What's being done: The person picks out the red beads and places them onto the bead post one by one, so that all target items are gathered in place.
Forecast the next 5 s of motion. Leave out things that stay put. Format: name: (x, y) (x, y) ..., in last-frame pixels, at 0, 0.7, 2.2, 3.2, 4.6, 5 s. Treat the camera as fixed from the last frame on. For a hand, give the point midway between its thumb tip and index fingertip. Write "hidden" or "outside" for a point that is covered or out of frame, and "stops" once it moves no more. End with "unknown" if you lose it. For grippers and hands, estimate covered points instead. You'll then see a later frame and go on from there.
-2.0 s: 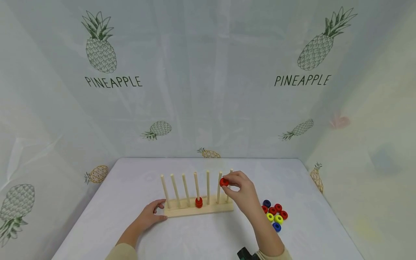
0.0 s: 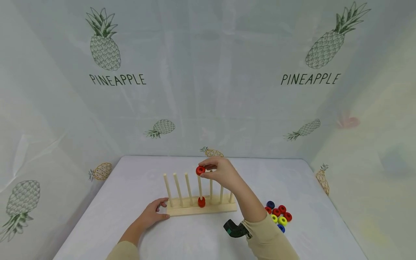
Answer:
red wooden bead: (200, 170) (200, 171) (198, 172) (201, 197) stops
right hand: (200, 173) (199, 174) (198, 176) (207, 175) (250, 185) (258, 192)

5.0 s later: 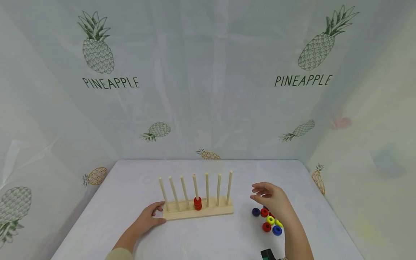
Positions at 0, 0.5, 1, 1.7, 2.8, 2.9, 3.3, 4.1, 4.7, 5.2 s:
red wooden bead: (266, 227) (266, 227) (266, 227) (266, 227) (266, 226) (266, 226) (266, 226) (266, 225) (259, 219) (251, 213)
right hand: (254, 194) (262, 205) (265, 214) (270, 223) (270, 230) (269, 230) (270, 232) (269, 230) (261, 222) (253, 215)

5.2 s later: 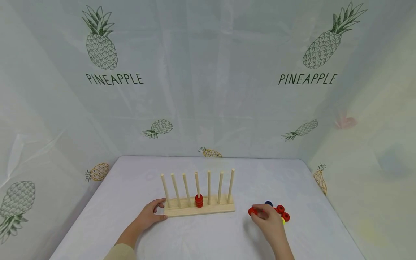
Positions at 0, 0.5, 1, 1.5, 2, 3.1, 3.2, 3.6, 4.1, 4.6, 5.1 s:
red wooden bead: (253, 212) (247, 201) (242, 191) (234, 186) (224, 181) (203, 174) (203, 173) (199, 172) stops
right hand: (254, 213) (249, 203) (243, 194) (234, 189) (224, 183) (201, 177) (200, 176) (197, 175) stops

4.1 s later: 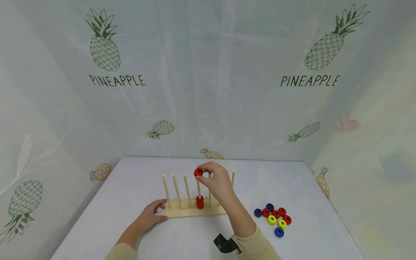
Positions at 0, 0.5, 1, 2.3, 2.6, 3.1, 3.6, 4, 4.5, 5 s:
red wooden bead: (198, 173) (198, 173) (198, 173) (196, 175) (196, 175) (200, 195) stops
right hand: (197, 175) (196, 176) (196, 176) (194, 178) (194, 177) (193, 177) (200, 179) (212, 186) (232, 192) (247, 199)

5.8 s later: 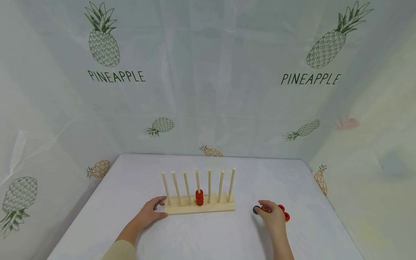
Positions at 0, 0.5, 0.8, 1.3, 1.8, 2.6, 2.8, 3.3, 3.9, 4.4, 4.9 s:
red wooden bead: (265, 209) (265, 209) (266, 209) (266, 209) (266, 209) (261, 206) (257, 206) (244, 202) (231, 195) (222, 189) (214, 180)
right hand: (261, 208) (265, 210) (267, 212) (267, 213) (268, 213) (263, 208) (259, 207) (245, 203) (231, 197) (222, 191) (213, 183)

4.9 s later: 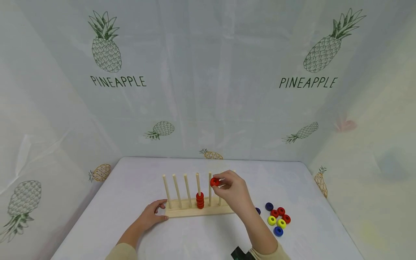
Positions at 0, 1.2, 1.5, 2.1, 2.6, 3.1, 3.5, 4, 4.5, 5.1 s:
red wooden bead: (214, 182) (200, 173) (199, 172) (198, 173) (197, 173) (200, 192) stops
right hand: (214, 185) (200, 175) (198, 175) (198, 174) (197, 175) (198, 176) (200, 175) (208, 180) (224, 184) (247, 192)

